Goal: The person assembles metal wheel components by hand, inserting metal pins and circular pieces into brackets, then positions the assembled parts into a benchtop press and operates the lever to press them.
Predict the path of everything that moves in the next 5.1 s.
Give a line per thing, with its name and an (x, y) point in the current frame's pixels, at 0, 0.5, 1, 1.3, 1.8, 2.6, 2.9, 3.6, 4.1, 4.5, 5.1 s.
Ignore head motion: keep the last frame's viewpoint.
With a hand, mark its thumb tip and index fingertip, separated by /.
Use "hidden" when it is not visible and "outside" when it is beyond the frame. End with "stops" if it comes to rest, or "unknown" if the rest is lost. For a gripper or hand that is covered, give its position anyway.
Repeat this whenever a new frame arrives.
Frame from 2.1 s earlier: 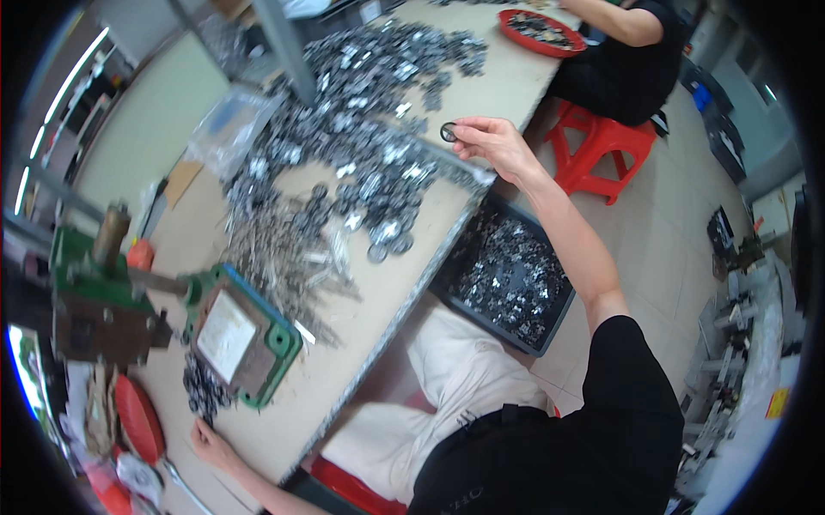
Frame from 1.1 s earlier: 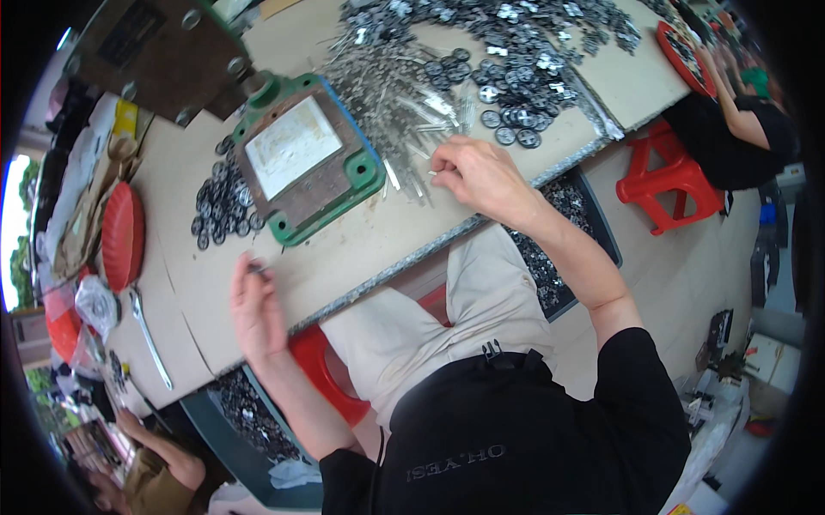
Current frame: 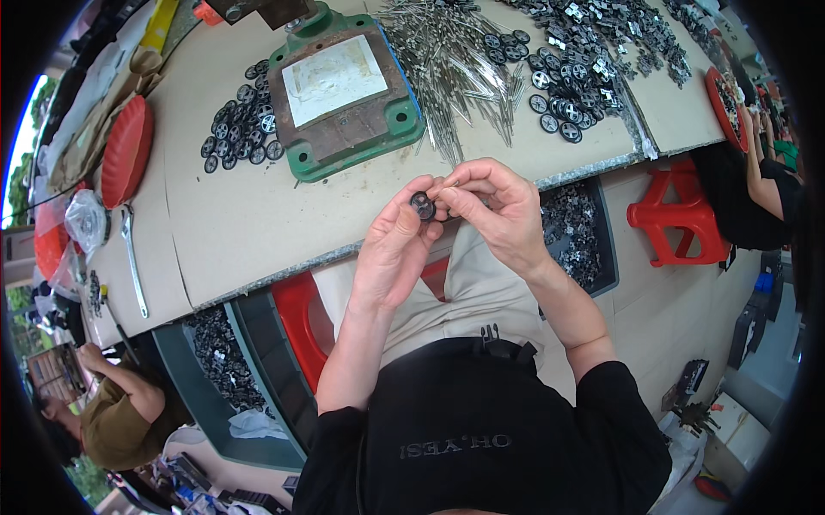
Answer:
black spoked wheel: (421, 206) (432, 206) (416, 184) (413, 190) (432, 192) (422, 195) (423, 195) (427, 205) (436, 208) (443, 214) (438, 209)
thin metal axle pin: (432, 193) (442, 200) (430, 186) (423, 179) (451, 183) (446, 188) (450, 191) (454, 201) (460, 209) (467, 213) (453, 204)
dark metal bracket: hidden hidden hidden (546, 19) (500, 143) (486, 171) (491, 185) (490, 191) (489, 205) (492, 206) (466, 193)
left hand: (402, 207)/(427, 177) (432, 220)/(429, 178) (397, 181)/(413, 160) (396, 188)/(409, 164) (420, 192)/(428, 168) (418, 200)/(420, 173) (424, 204)/(420, 173) (441, 219)/(430, 183) (440, 218)/(440, 193) (444, 220)/(441, 196) (445, 220)/(433, 188)
right hand: (448, 195)/(444, 184) (457, 205)/(457, 196) (549, 38)/(553, 30) (545, 27)/(551, 22) (521, 150)/(501, 130) (508, 173)/(497, 142) (507, 191)/(483, 161) (506, 201)/(478, 171) (511, 210)/(480, 183) (512, 212)/(479, 178) (483, 208)/(474, 175)

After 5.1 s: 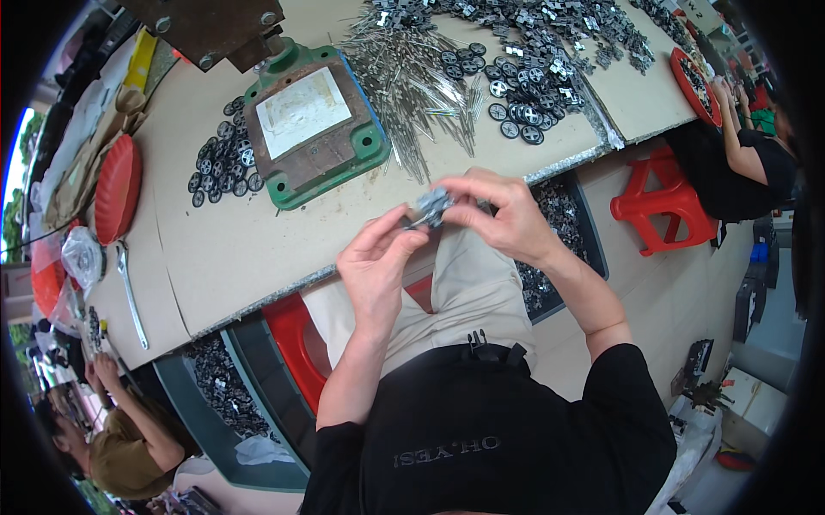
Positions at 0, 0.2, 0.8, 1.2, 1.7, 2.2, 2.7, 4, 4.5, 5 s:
black spoked wheel: (409, 224) (412, 220) (403, 226) (408, 222) (401, 222) (406, 229) hidden (294, 112) (304, 105) hidden
thin metal axle pin: (423, 218) (438, 213) (430, 216) (434, 201) (430, 203) (437, 211) hidden hidden hidden hidden
dark metal bracket: (433, 206) (428, 211) (416, 218) (420, 212) (417, 212) (422, 219) (391, 190) (289, 103) (299, 98) (178, 356)
black spoked wheel: (498, 112) (498, 112) (495, 110) (448, 185) (442, 193) (444, 201) (394, 181) (284, 92) (295, 88) (175, 346)
left hand: (417, 234)/(403, 204) (421, 233)/(408, 204) (395, 228)/(401, 203) (402, 225)/(409, 201) (410, 229)/(404, 201) (415, 237)/(409, 207) (380, 203)/(375, 180) (290, 108)/(280, 100) (295, 106)/(287, 99) (179, 343)/(157, 337)
right hand: (451, 218)/(439, 188) (443, 223)/(434, 193) (498, 109)/(496, 96) (462, 192)/(456, 177) (452, 207)/(453, 190) (449, 220)/(443, 203) (415, 194)/(406, 174) unknown

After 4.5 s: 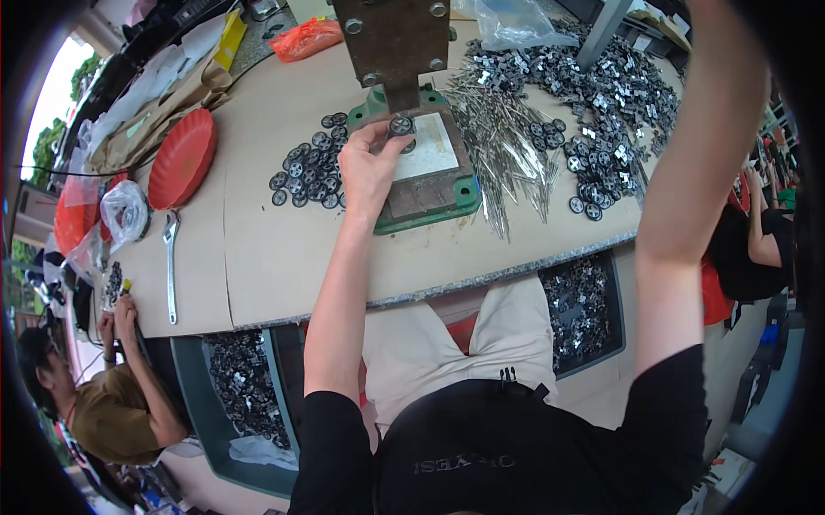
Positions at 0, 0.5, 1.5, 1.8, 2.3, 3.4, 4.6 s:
dark metal bracket: (402, 135) (214, 343) hidden hidden hidden hidden hidden
black spoked wheel: (401, 125) (213, 333) hidden hidden hidden hidden hidden
black spoked wheel: hidden hidden (415, 262) (438, 257) (449, 251) (463, 252) (466, 253)
thin metal axle pin: hidden hidden hidden hidden (511, 191) (474, 251) (476, 242)
left hand: (399, 141)/(389, 133) (218, 331)/(196, 318) (402, 256)/(410, 241) (433, 256)/(440, 235) (443, 252)/(450, 230) (458, 256)/(466, 234) (455, 250)/(467, 233)

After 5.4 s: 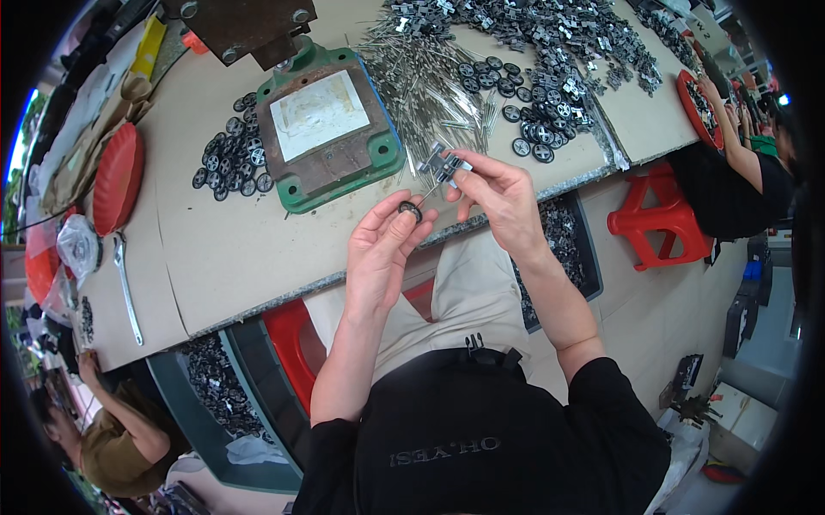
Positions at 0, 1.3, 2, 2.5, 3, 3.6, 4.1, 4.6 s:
black spoked wheel: (512, 113) (512, 113) (512, 113) (511, 107) (448, 177) (444, 181) (462, 201) (458, 202)
thin metal axle pin: (427, 194) (429, 208) (423, 203) (428, 198) (433, 192) (432, 193) (447, 210) (443, 211)
dark metal bracket: (445, 166) (443, 184) (418, 205) (419, 202) (421, 200) (422, 201) (437, 214) (430, 214)
right hand: (460, 172)/(446, 153) (455, 193)/(446, 179) (483, 156)/(478, 134) (510, 106)/(512, 105) (461, 182)/(448, 165) (457, 193)/(453, 171) (470, 213)/(453, 189) (455, 222)/(461, 217)

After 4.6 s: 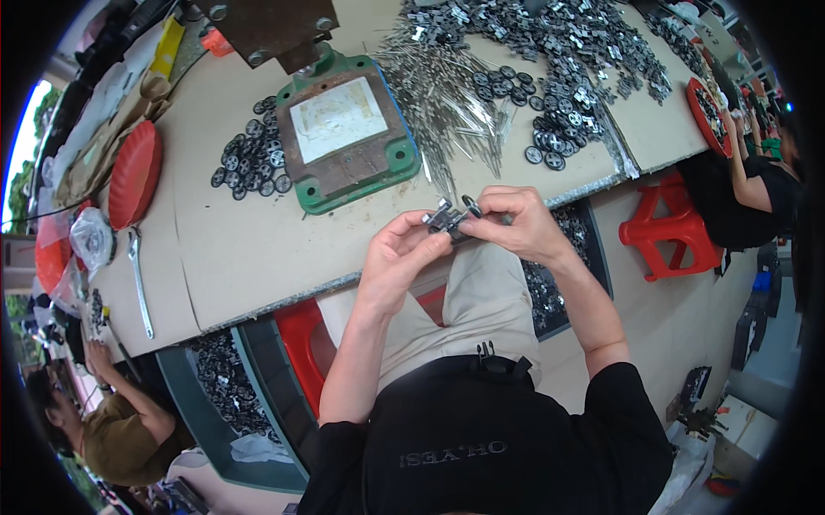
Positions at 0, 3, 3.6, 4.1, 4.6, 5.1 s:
black spoked wheel: (472, 206) (179, 345) hidden hidden hidden hidden
dark metal bracket: (445, 219) (177, 353) hidden hidden hidden hidden
black spoked wheel: hidden hidden (230, 180) (336, 209) (394, 210) (396, 211)
thin metal axle pin: hidden hidden hidden hidden (460, 115) (399, 195)
left hand: (442, 238)/(441, 214) (189, 347)/(176, 341) (239, 182)/(223, 169) (325, 215)/(326, 191) (383, 215)/(391, 188) (383, 215)/(394, 188)
right hand: (468, 227)/(474, 223) outside (509, 159)/(506, 154) (487, 133)/(486, 128) (465, 125)/(463, 119) (408, 191)/(402, 185)

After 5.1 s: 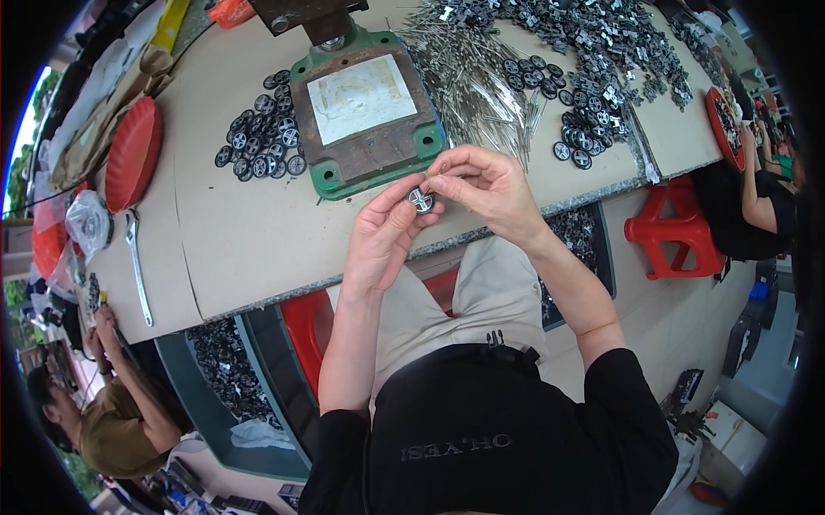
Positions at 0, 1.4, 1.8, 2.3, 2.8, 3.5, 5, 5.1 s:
black spoked wheel: (420, 200) (416, 201) (440, 207) (436, 206) (429, 209) (430, 210) (435, 210) (446, 212)
thin metal axle pin: (427, 184) (428, 184) (454, 188) (449, 186) (445, 187) (451, 198) (456, 207) hidden
dark metal bracket: hidden (524, 75) (485, 157) (466, 158) (490, 156) (493, 183) (482, 198) (464, 209)
left hand: (406, 204)/(418, 175) (403, 201)/(414, 179) (430, 207)/(437, 186) (425, 205)/(433, 184) (418, 208)/(427, 189) (427, 214)/(427, 188) (440, 219)/(436, 196) (448, 220)/(442, 196)
right hand: (437, 181)/(430, 173) (550, 76)/(536, 64) (503, 156)/(485, 140) (487, 166)/(475, 143) (501, 161)/(491, 137) (494, 193)/(479, 160) (479, 213)/(464, 186) (472, 218)/(455, 190)

